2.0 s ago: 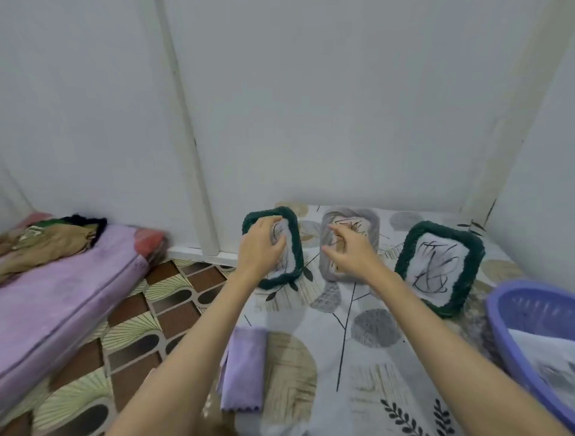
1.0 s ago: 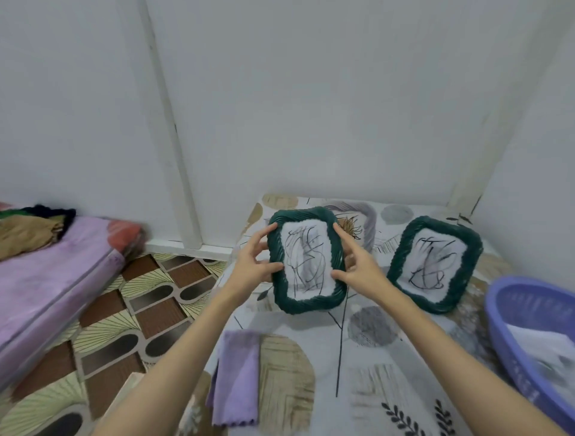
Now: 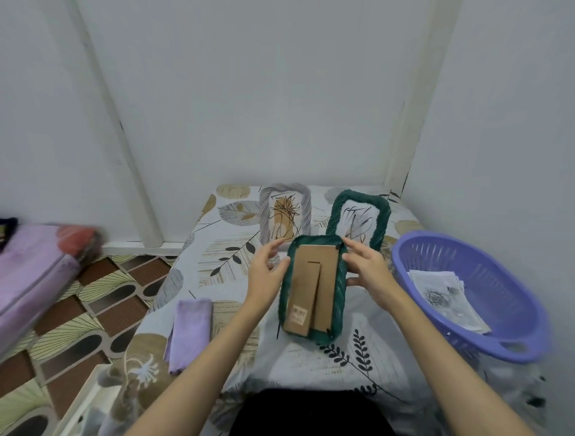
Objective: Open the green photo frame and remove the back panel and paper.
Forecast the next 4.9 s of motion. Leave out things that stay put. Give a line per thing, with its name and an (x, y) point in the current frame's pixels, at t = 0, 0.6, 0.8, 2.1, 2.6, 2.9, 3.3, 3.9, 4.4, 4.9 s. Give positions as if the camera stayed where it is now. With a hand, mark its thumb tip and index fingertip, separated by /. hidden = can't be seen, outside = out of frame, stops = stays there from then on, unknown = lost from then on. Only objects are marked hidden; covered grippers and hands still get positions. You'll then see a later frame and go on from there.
green photo frame: (313, 289) (307, 304) (307, 304) (305, 307) (303, 315) stops
brown cardboard back panel: (312, 288) (306, 303) (306, 303) (304, 306) (302, 310) (302, 311) (303, 309) (303, 308) (303, 305) (304, 303)
left hand: (289, 256)/(287, 237) (281, 268)/(280, 248) (282, 262)/(283, 246) (294, 280)/(280, 251) (288, 295)/(279, 279) (288, 357)/(287, 323) (287, 355)/(280, 335) (289, 353)/(286, 350) (299, 320)/(291, 315) (308, 333)/(294, 303)
right hand: (343, 255)/(338, 236) (325, 268)/(328, 247) (326, 263)/(327, 247) (322, 279)/(328, 255) (321, 295)/(317, 285) (322, 349)/(319, 326) (323, 355)/(327, 336) (322, 354)/(328, 343) (310, 318)/(317, 311) (309, 324)/(316, 312)

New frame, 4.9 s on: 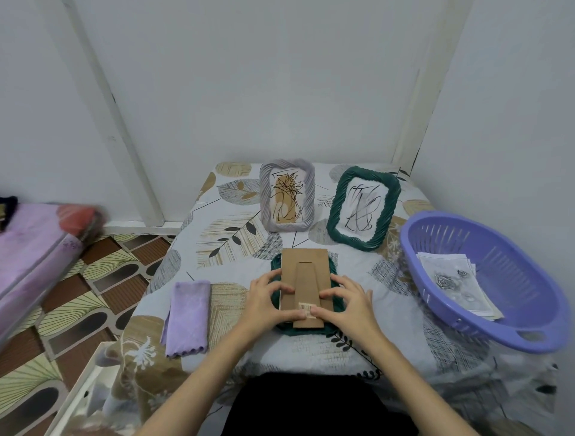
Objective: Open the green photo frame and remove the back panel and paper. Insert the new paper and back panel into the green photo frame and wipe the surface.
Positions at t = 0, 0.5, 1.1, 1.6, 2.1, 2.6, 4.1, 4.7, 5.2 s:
brown cardboard back panel: (305, 286) (305, 286) (247, 275) (237, 286) stops
white paper with gray print: hidden hidden (296, 283) (301, 281) (309, 276) (313, 265) (391, 275) (404, 291) (404, 291)
left hand: (309, 317)/(295, 286) (287, 300)/(284, 265) (227, 286)/(231, 258) (244, 297)/(225, 270) (283, 274)/(279, 251) (307, 272)/(310, 244) (303, 275)/(298, 257) (292, 289)/(280, 267) (296, 273)/(284, 254)
right hand: (311, 308)/(318, 296) (323, 290)/(328, 272) (316, 279)/(323, 276) (312, 284)/(327, 279) (330, 277)/(333, 285) (372, 264)/(376, 249) (381, 279)/(382, 265) (323, 295)/(328, 278) (334, 286)/(335, 269)

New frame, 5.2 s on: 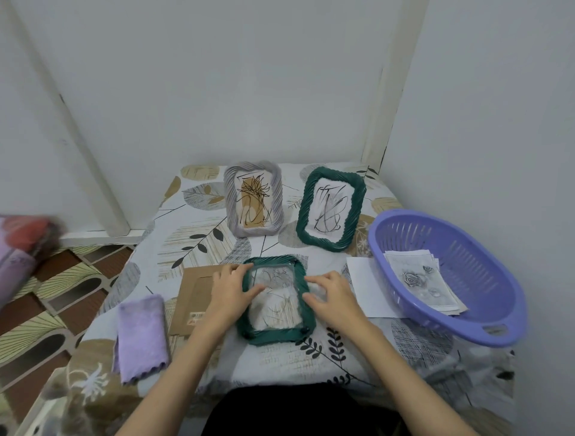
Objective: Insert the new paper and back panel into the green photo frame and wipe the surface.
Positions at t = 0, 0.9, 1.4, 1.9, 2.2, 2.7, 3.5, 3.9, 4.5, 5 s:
brown cardboard back panel: (196, 299) (196, 299) (196, 299) (196, 299) (196, 299) (196, 299) (196, 299) (196, 299) (205, 297) (204, 273)
white paper with rose print: (422, 281) (418, 279) (408, 245) (329, 253) (279, 269) (272, 287) (273, 297) stops
left hand: (263, 280)/(251, 260) (400, 273)/(378, 240) (385, 228)/(382, 214) (314, 260)/(300, 212) (259, 272)/(263, 252) (262, 308)/(256, 274) (259, 322)/(259, 281) (256, 326)/(255, 279) (226, 295)/(186, 281) (217, 271)/(190, 259)
right hand: (302, 291)/(303, 273) (444, 288)/(453, 274) (420, 248)/(419, 250) (340, 260)/(331, 249) (291, 275)/(289, 253) (286, 302)/(285, 277) (282, 311)/(285, 276) (281, 315)/(284, 281) (288, 302)/(292, 277) (288, 293)/(290, 266)

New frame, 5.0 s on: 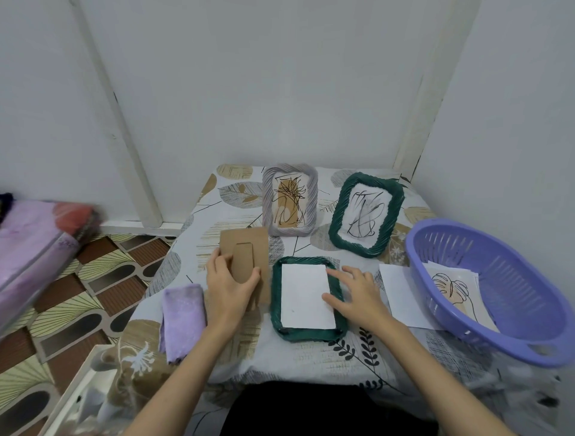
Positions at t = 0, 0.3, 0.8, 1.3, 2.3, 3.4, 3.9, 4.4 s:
brown cardboard back panel: (244, 267) (299, 269) (313, 289) (308, 293) (307, 297) stops
white paper with rose print: (306, 296) (311, 315) hidden hidden hidden hidden hidden hidden
left hand: (256, 266)/(231, 252) (308, 263)/(288, 246) (305, 297)/(289, 267) (301, 299)/(285, 268) (299, 306)/(289, 280) (291, 270)/(280, 254) (291, 272)/(286, 254) (291, 273)/(288, 263)
right hand: (323, 293)/(325, 267) (315, 273)/(321, 248) (327, 294)/(332, 266) (321, 299)/(327, 271) (320, 313)/(329, 301) (323, 268)/(327, 252) (320, 271)/(323, 256) (320, 273)/(322, 263)

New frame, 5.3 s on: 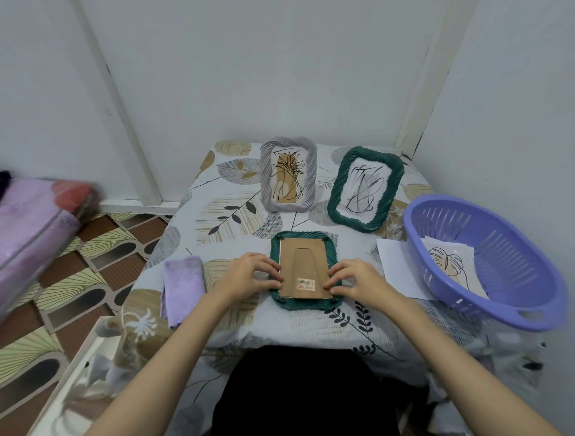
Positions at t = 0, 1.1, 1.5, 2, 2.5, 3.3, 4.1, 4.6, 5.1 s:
green photo frame: (305, 271) (305, 270) (305, 271) (305, 270) (303, 264) (318, 248) (304, 284) stops
white paper with rose print: hidden hidden hidden hidden hidden (316, 247) (303, 281) (302, 281) (295, 283)
folded purple cloth: (183, 289) (183, 289) (183, 289) (183, 289) (183, 289) (183, 289) (183, 289) (223, 273) (316, 285)
left hand: (284, 286)/(285, 279) (284, 296)/(282, 288) (287, 294)/(284, 287) (288, 293)/(283, 283) (279, 279)/(264, 247) (298, 256)/(282, 222) (254, 258)/(242, 242) (221, 252)/(212, 244) (279, 256)/(275, 245)
right hand: (329, 289)/(323, 285) (331, 297)/(325, 292) (329, 296)/(323, 285) (329, 293)/(322, 286) (330, 268)/(332, 252) (354, 233)/(338, 225) (324, 277)/(334, 255) (317, 266)/(325, 242) (320, 270)/(310, 252)

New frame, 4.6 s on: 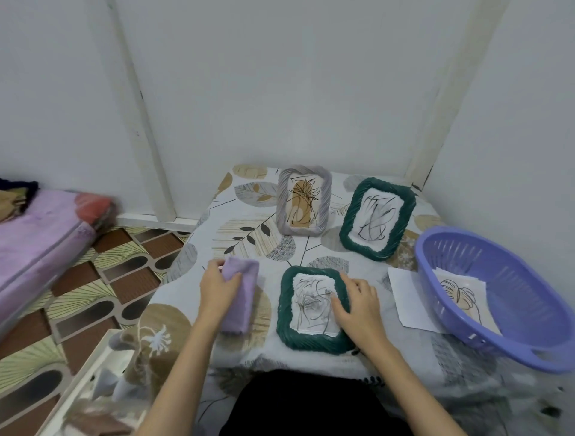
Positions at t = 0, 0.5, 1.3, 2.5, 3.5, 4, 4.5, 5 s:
folded purple cloth: (239, 293) (329, 310) (310, 282) (307, 294) (315, 308) (312, 317) (331, 313) (337, 316)
left hand: (238, 272)/(229, 264) (293, 279)/(289, 268) (290, 337)/(292, 274) (286, 292)/(289, 276) (286, 300)/(289, 285) (285, 307)/(289, 287) (282, 313)/(284, 308) (283, 311)/(283, 307)
right hand: (331, 291)/(339, 268) (333, 296)/(323, 277) (321, 296)/(311, 278) (311, 297)/(307, 299) (309, 313)/(311, 315) (305, 332)/(304, 336) (324, 324)/(326, 327) (335, 325)/(336, 329)

